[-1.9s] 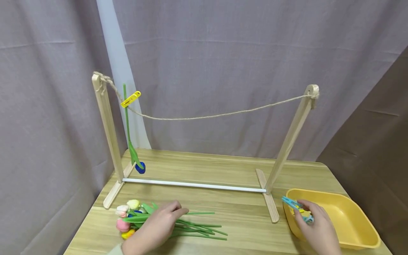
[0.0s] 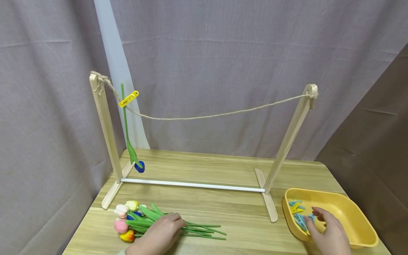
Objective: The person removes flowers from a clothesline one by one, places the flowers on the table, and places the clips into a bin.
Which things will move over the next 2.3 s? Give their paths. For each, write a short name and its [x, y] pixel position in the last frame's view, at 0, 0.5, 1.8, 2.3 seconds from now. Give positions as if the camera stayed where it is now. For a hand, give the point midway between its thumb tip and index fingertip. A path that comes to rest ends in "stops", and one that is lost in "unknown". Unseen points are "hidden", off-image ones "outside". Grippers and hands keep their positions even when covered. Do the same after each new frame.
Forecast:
left hand: [192, 227] [195, 222] [150, 153] [141, 136]
right hand: [314, 212] [306, 209] [215, 149] [185, 129]

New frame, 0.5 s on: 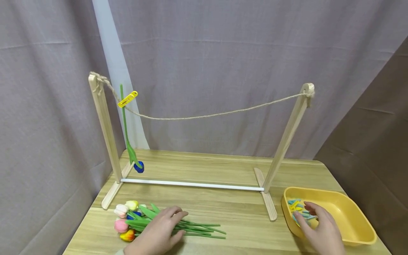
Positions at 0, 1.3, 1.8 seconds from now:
left hand: [194, 221] [149, 152] [140, 136]
right hand: [305, 207] [213, 148] [183, 129]

